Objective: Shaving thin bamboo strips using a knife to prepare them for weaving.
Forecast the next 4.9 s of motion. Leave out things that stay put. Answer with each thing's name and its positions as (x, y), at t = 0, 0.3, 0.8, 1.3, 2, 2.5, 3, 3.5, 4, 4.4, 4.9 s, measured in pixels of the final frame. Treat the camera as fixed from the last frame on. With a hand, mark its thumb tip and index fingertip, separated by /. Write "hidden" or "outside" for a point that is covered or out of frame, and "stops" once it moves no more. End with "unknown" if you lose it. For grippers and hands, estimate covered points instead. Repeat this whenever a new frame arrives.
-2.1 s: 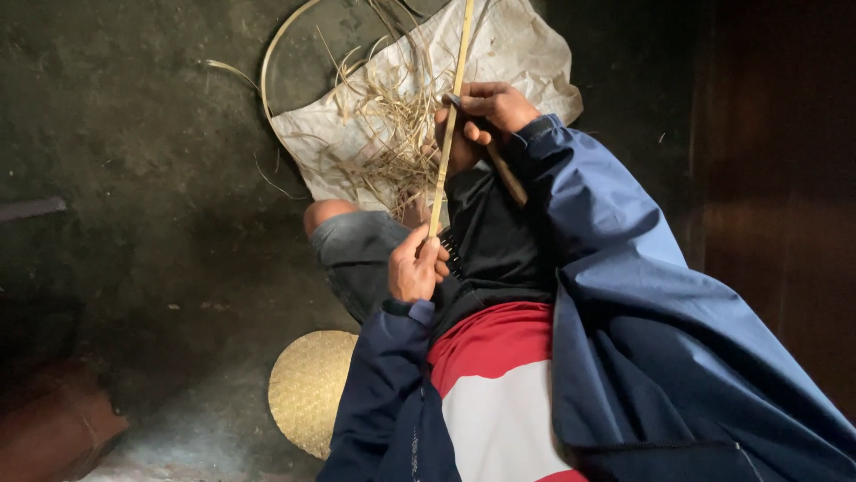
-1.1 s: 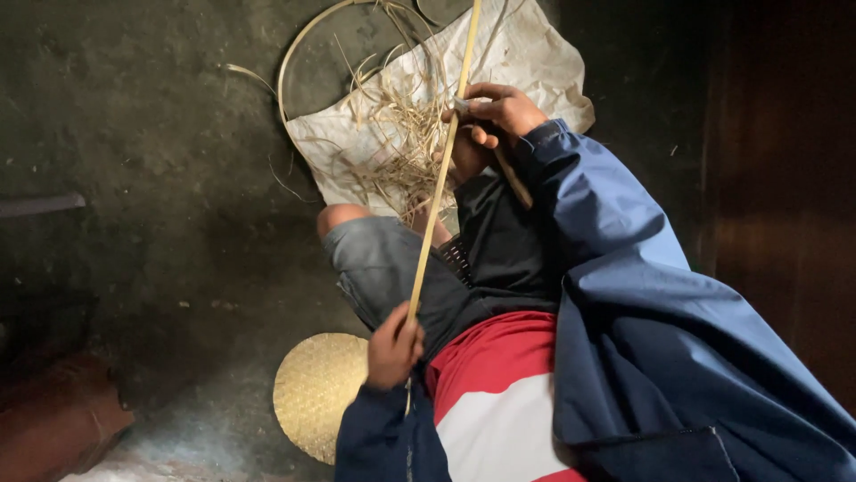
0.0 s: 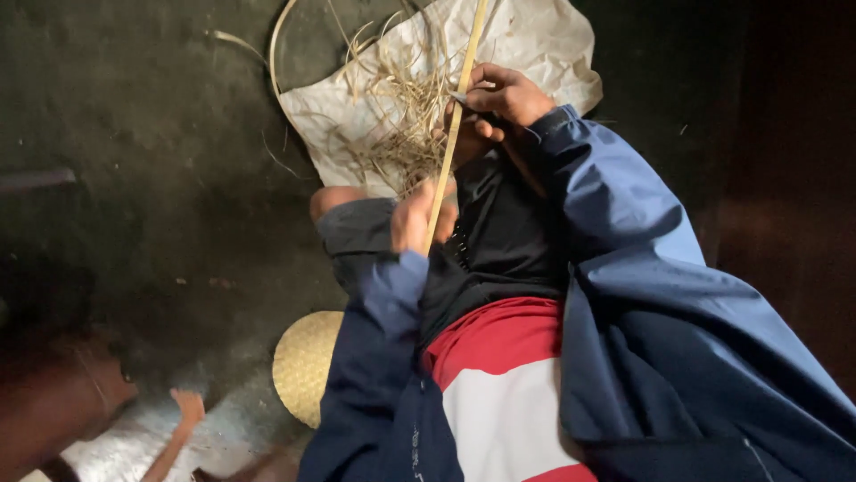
long thin bamboo strip: (439, 194) (443, 191) (451, 151) (456, 151) (452, 153) (450, 180) (444, 201) (446, 185) (481, 132) (422, 205) (408, 234)
wooden-handled knife: (498, 138) (506, 143) (508, 151) (508, 145) (507, 151) (506, 147) (504, 137) (512, 121) (569, 85) (513, 128) (515, 125)
left hand: (428, 179)/(456, 182) (455, 120)/(466, 127) (463, 133)/(465, 137) (455, 139)/(468, 163) (464, 129)/(464, 143) (451, 166)/(460, 187) (441, 218)/(448, 237) (446, 193)/(443, 210) (485, 129)/(477, 152) (418, 222)/(416, 225) (391, 260)/(395, 281)
right hand: (467, 103)/(470, 93) (469, 110)/(467, 99) (468, 127)/(460, 99) (473, 115)/(471, 106) (468, 131)/(460, 114) (468, 114)/(466, 112) (472, 109)/(466, 108) (481, 88)/(483, 82) (532, 50)/(521, 53) (490, 99)/(481, 94) (486, 95)/(488, 93)

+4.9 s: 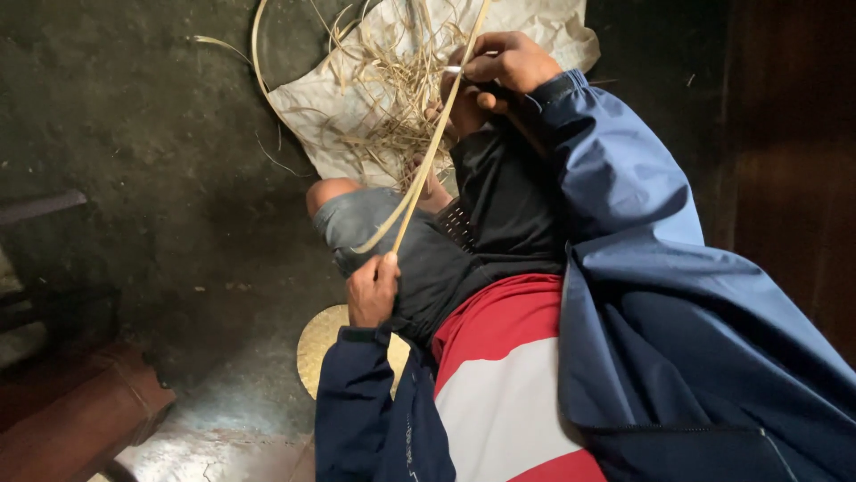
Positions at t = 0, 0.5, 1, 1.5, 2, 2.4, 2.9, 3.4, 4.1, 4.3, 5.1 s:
long thin bamboo strip: (404, 228) (426, 154) (417, 139) (428, 141) (438, 146) (439, 148) (444, 148) (437, 146) (441, 155) (439, 152) (434, 148)
wooden-handled knife: (502, 102) (500, 128) (509, 130) (499, 112) (498, 115) (491, 119) (490, 127) (496, 119) (484, 138) (485, 137) (486, 119)
left hand: (390, 255)/(398, 275) (428, 131)/(445, 141) (423, 112)/(437, 127) (437, 127)/(441, 141) (462, 126)/(446, 147) (472, 130)/(447, 139) (474, 137)/(452, 132) (462, 131)/(447, 142) (469, 138)/(450, 153) (463, 133)/(454, 134) (424, 124)/(441, 146)
right hand: (468, 73)/(469, 71) (457, 96)/(454, 89) (469, 91)/(471, 93) (463, 91)/(476, 105) (463, 89)/(456, 81) (457, 100)/(445, 74) (455, 117)/(463, 125) (459, 98)/(449, 60) (447, 114)/(452, 125) (450, 128)/(456, 143) (447, 104)/(450, 93)

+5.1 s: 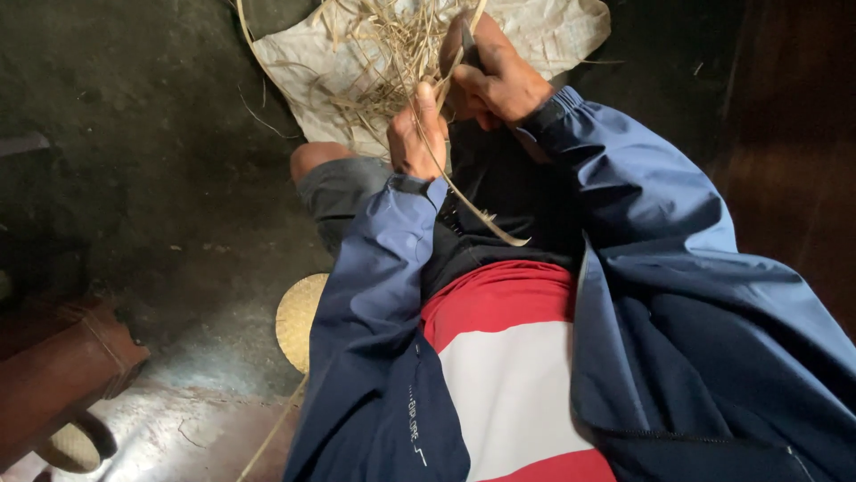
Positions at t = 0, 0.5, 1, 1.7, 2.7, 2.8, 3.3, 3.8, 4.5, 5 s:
long thin bamboo strip: (433, 118) (438, 115) (430, 117) (437, 128) (432, 119) (435, 107) (438, 105) (432, 60) (83, 164) outside
wooden-handled knife: (492, 91) (489, 106) (494, 96) (494, 90) (491, 84) (486, 90) (492, 63) (468, 93) (468, 90) (467, 84)
left hand: (425, 90)/(441, 117) (455, 98)/(454, 98) (419, 87)/(443, 105) (422, 91)/(445, 84) (429, 115)/(440, 127) (435, 99)/(443, 110) (405, 214)/(404, 207) (415, 147)/(411, 140) (138, 164)/(158, 171) outside
right hand: (452, 70)/(455, 58) (458, 104)/(450, 102) (453, 79)/(442, 49) (443, 77)/(461, 89) (441, 63)/(454, 69) (436, 70)/(452, 84) (453, 35)/(462, 36) (422, 99)/(427, 95) (415, 71)/(428, 73) (420, 60)/(424, 64)

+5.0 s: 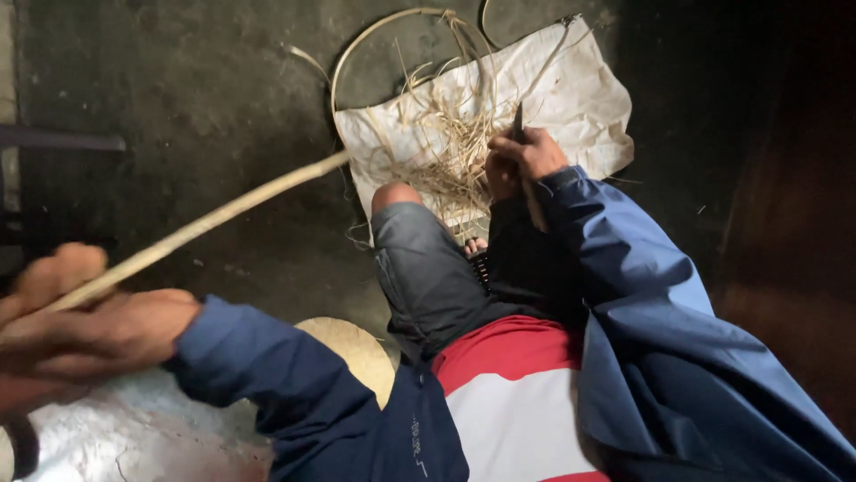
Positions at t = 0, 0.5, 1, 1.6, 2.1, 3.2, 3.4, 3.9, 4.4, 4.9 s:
long thin bamboo strip: (114, 277) (334, 223) (399, 259) (471, 189) (488, 188) (503, 175) (503, 178) (510, 177) (507, 179) (478, 227)
wooden-handled knife: (524, 167) (549, 159) (559, 153) (553, 155) (570, 172) (554, 197) (556, 196) (557, 192) (554, 195) (567, 185)
left hand: (22, 335)/(16, 302) (190, 303)/(206, 294) (316, 320)/(334, 326) (491, 176)/(501, 185) (493, 172)/(505, 183) (520, 173)/(515, 177) (525, 170)/(513, 177) (525, 167)/(501, 202) (522, 167)/(502, 200) (485, 214)/(468, 248)
right hand: (492, 143)/(494, 147) (540, 107)/(531, 125) (549, 110)/(547, 129) (536, 120)/(531, 135) (561, 117)/(538, 135) (528, 168)/(516, 144) (527, 167)/(522, 151) (531, 157)/(535, 158) (527, 168)/(527, 158) (543, 148)/(554, 150)

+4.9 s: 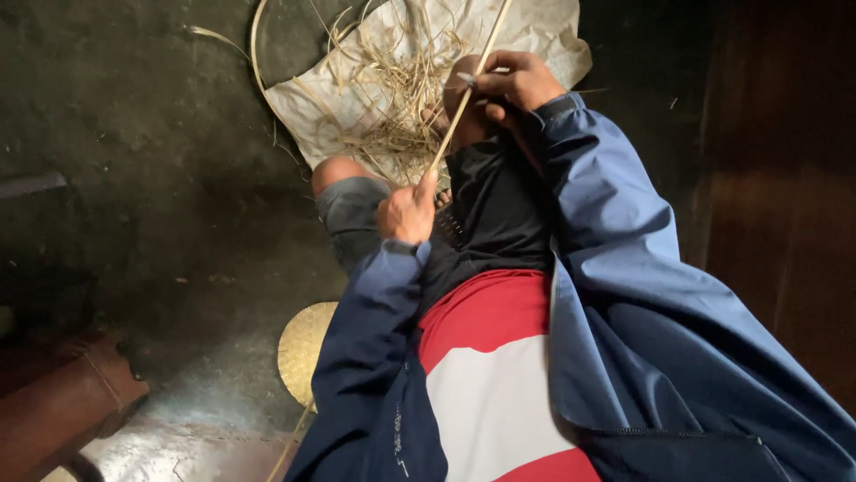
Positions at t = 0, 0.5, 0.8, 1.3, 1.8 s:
long thin bamboo strip: (425, 187) (392, 244) (377, 241) (415, 168) (438, 129)
wooden-handled knife: (508, 118) (512, 104) (530, 82) (519, 136) (501, 140)
left hand: (430, 171)/(426, 210) (400, 230)/(394, 255) (397, 226)/(377, 251) (425, 144)/(427, 149) (465, 118)/(462, 99)
right hand: (472, 81)/(484, 81) (484, 55)/(491, 51) (517, 33)/(514, 31) (486, 89)/(473, 69) (466, 109)/(449, 86)

